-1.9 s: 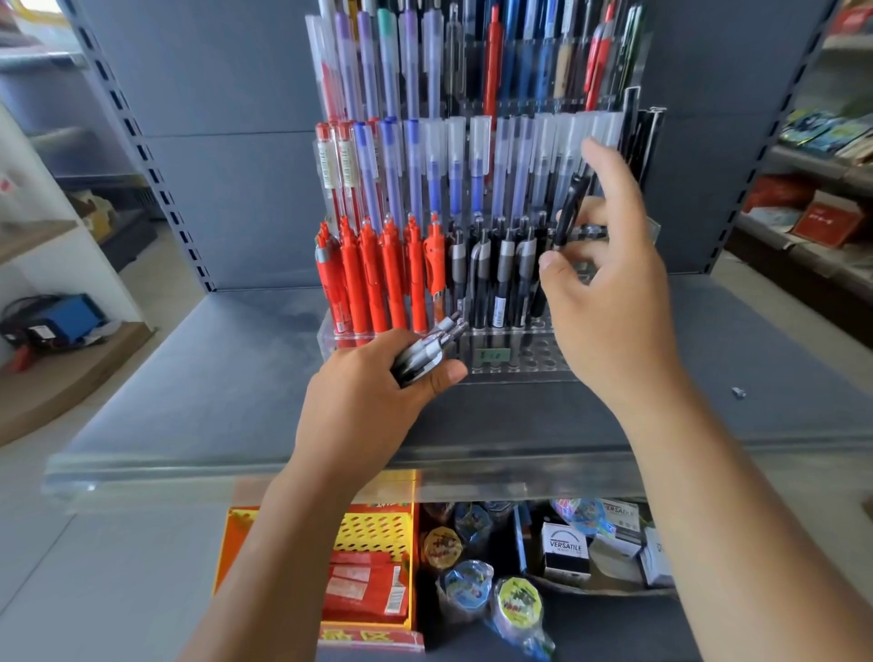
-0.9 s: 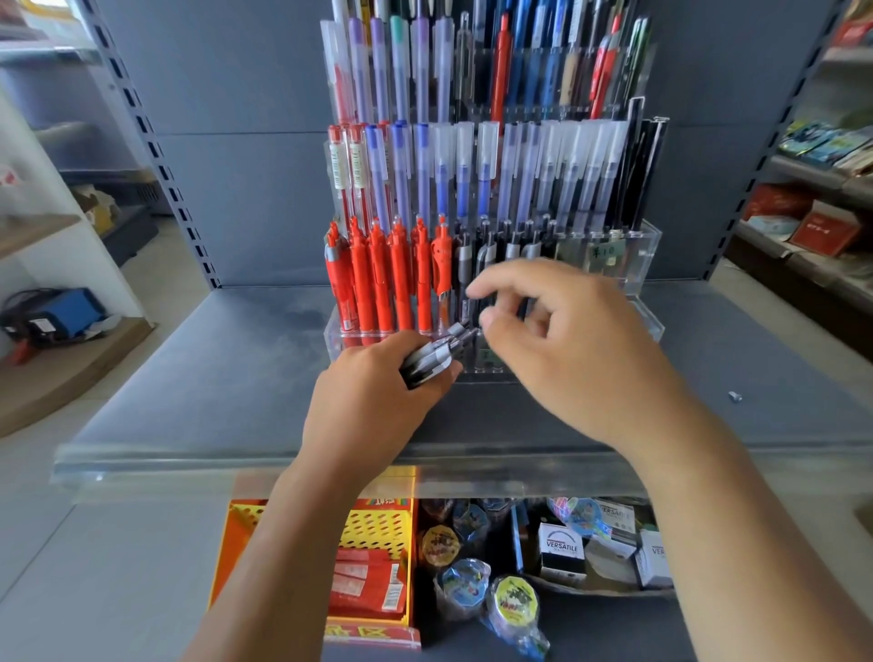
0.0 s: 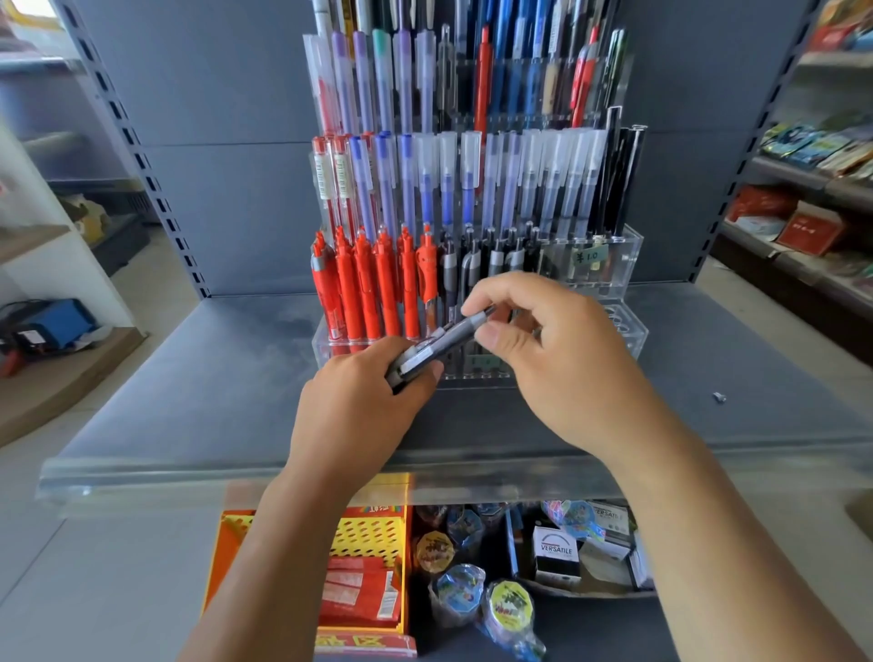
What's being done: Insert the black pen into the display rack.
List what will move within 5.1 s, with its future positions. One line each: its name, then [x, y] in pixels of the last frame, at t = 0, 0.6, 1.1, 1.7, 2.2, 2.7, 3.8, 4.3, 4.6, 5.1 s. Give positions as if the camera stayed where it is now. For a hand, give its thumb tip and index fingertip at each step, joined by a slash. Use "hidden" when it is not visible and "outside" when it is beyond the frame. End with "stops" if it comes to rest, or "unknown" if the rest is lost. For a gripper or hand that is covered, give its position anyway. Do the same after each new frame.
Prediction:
black pen with gray grip: [439, 344] [461, 314] [627, 240] [566, 258] [539, 279] stops
black pen with gray grip: hidden hidden hidden hidden hidden hidden [435, 348] [425, 361] [504, 297] [629, 210]
right hand: [477, 325]/[461, 316] [469, 295]/[460, 298] [648, 228]/[688, 162] [570, 250]/[590, 170] [542, 279]/[535, 217] [439, 337]/[425, 329] [451, 344]/[447, 328] [455, 357]/[439, 359] [503, 288]/[486, 295] [633, 217]/[657, 127]

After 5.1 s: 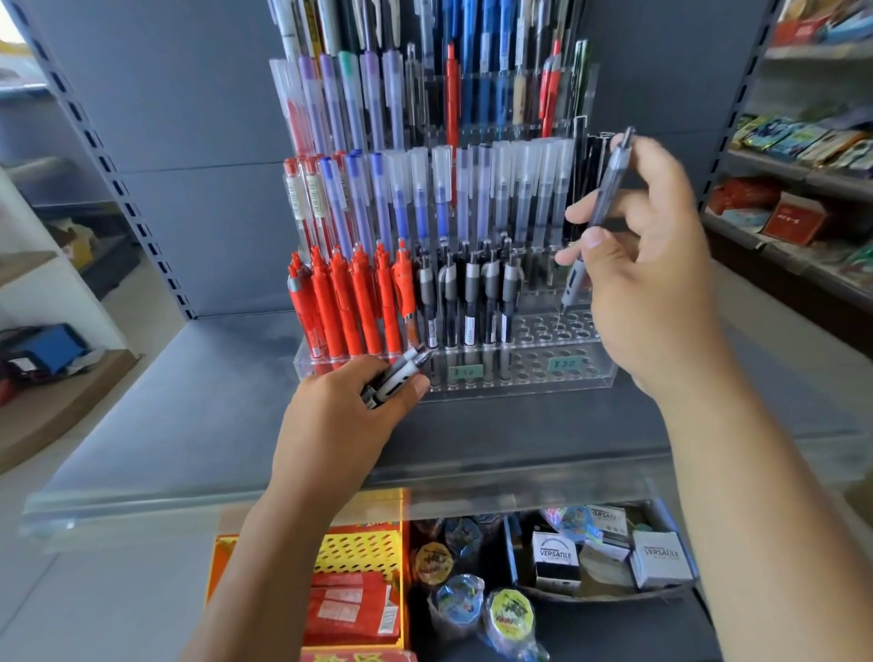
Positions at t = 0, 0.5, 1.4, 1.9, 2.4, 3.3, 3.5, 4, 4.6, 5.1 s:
black pen with gray grip: [597, 218] [559, 242] [519, 292] [519, 292] hidden hidden hidden hidden hidden hidden
black pen with gray grip: hidden hidden hidden hidden [433, 364] [405, 390] [431, 364] [587, 177] [594, 252] [539, 271]
bunch of black pens: [393, 378] [395, 380] [396, 384] [397, 387] [389, 393] [388, 400] [388, 394] hidden hidden hidden
left hand: [420, 377]/[390, 405] [421, 379]/[396, 403] [422, 378]/[398, 408] [420, 386]/[417, 372] [432, 379]/[399, 412] [425, 392]/[412, 398] [431, 385]/[403, 411] [425, 380]/[411, 391] [423, 377]/[395, 413] [423, 378]/[394, 415]
right hand: [603, 224]/[620, 135] [551, 262]/[582, 171] [545, 264]/[524, 212] [414, 381]/[399, 358] [478, 334]/[468, 332] [414, 383]/[400, 382] [451, 360]/[434, 363] [607, 216]/[593, 169] [584, 264]/[670, 154] [537, 287]/[549, 202]

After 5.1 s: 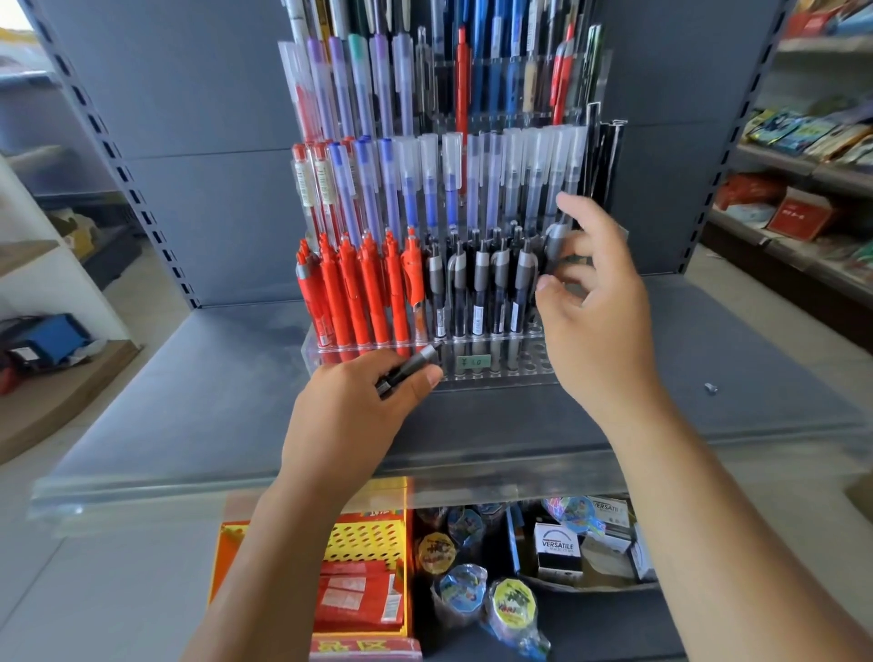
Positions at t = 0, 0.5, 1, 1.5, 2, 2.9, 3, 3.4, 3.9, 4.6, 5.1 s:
black pen with gray grip: [401, 374] [401, 374] [405, 375] [433, 358] [540, 283] [595, 250] [585, 254] [551, 276] [550, 281] [540, 289] [540, 289]
left hand: [431, 367]/[401, 403] [432, 366]/[403, 400] [431, 374]/[417, 384] [434, 369]/[401, 404] [430, 364]/[414, 392] [428, 362]/[415, 389] [427, 364]/[414, 390] [428, 362]/[413, 390] [428, 361]/[414, 387] [427, 359]/[414, 388] [424, 363]/[394, 416]
right hand: [546, 276]/[561, 190] [553, 268]/[538, 208] [428, 357]/[412, 345] [475, 332]/[467, 326] [596, 223]/[577, 218] [613, 222]/[649, 165] [601, 225]/[632, 169] [553, 272]/[567, 203] [584, 288]/[565, 206] [588, 295]/[565, 227] [571, 327]/[539, 295]

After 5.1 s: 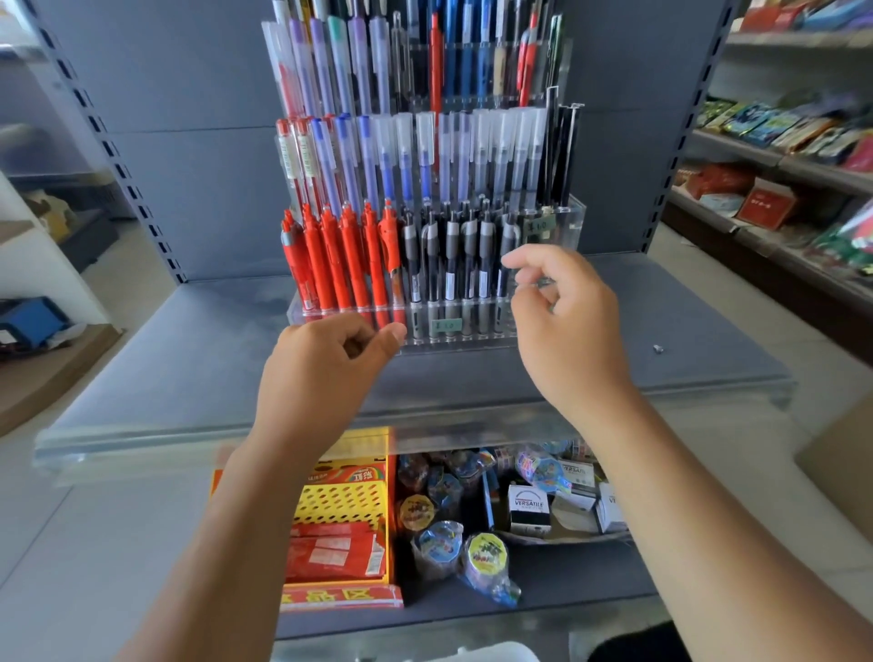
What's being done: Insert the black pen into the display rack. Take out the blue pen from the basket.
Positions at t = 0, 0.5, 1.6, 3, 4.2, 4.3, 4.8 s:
white plastic basket: [484, 654] [484, 654] [484, 654] outside outside outside outside
left hand: [398, 319]/[372, 367] [405, 371]/[374, 427] outside outside outside outside outside
right hand: [530, 287]/[501, 258] [486, 377]/[464, 381] outside outside outside outside outside

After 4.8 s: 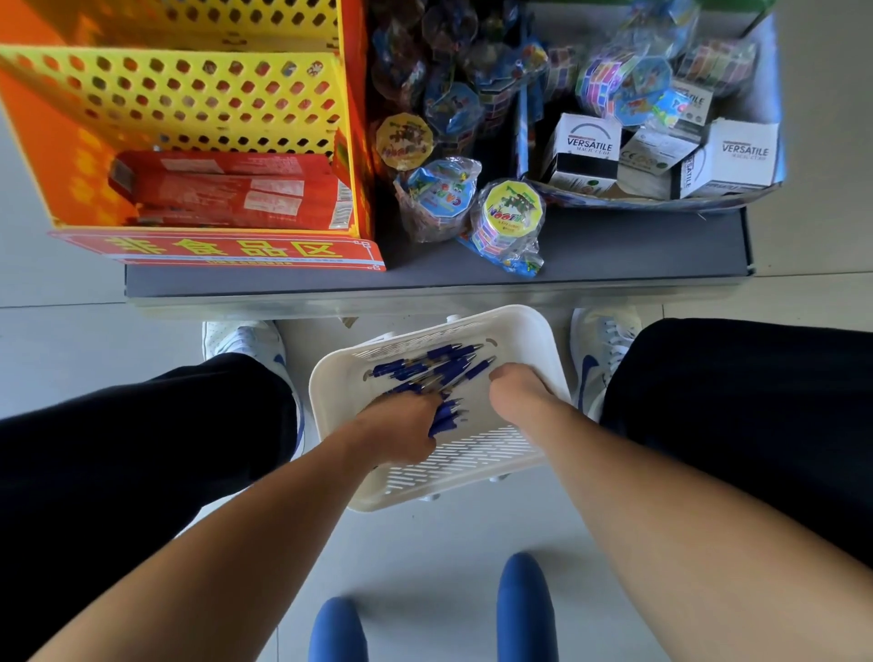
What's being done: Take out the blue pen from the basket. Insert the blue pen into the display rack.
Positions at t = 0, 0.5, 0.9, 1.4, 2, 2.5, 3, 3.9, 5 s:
bunch of blue pens: [439, 414] [426, 361] [424, 361] [496, 225] hidden hidden hidden hidden hidden
left hand: [426, 430]/[433, 417] [424, 370]/[413, 361] [407, 372]/[407, 365] [493, 272]/[439, 267] unknown
right hand: [502, 387]/[497, 387] [492, 390]/[485, 391] [476, 391]/[464, 396] [540, 297]/[516, 298] unknown

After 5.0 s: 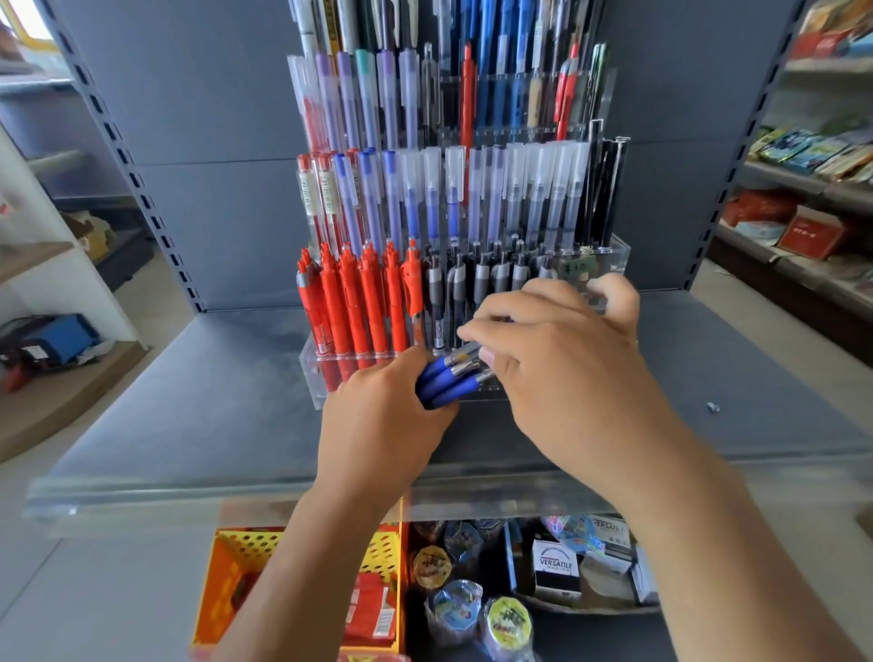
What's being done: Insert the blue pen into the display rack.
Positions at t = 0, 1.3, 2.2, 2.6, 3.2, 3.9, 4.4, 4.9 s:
blue pen: [471, 351] [640, 229] [582, 240] [566, 252] [558, 272] [566, 269] stops
left hand: [450, 392]/[430, 391] [449, 385]/[442, 377] [449, 387]/[443, 380] [452, 388]/[443, 378] [451, 388]/[442, 380] [450, 387]/[438, 388] [441, 387]/[430, 392] [447, 385]/[431, 395]
right hand: [501, 357]/[471, 350] [611, 257]/[707, 126] [569, 276]/[597, 158] [561, 277]/[573, 169] [571, 287]/[549, 217] [593, 275]/[567, 196] [446, 363]/[440, 365] [472, 332]/[472, 338]

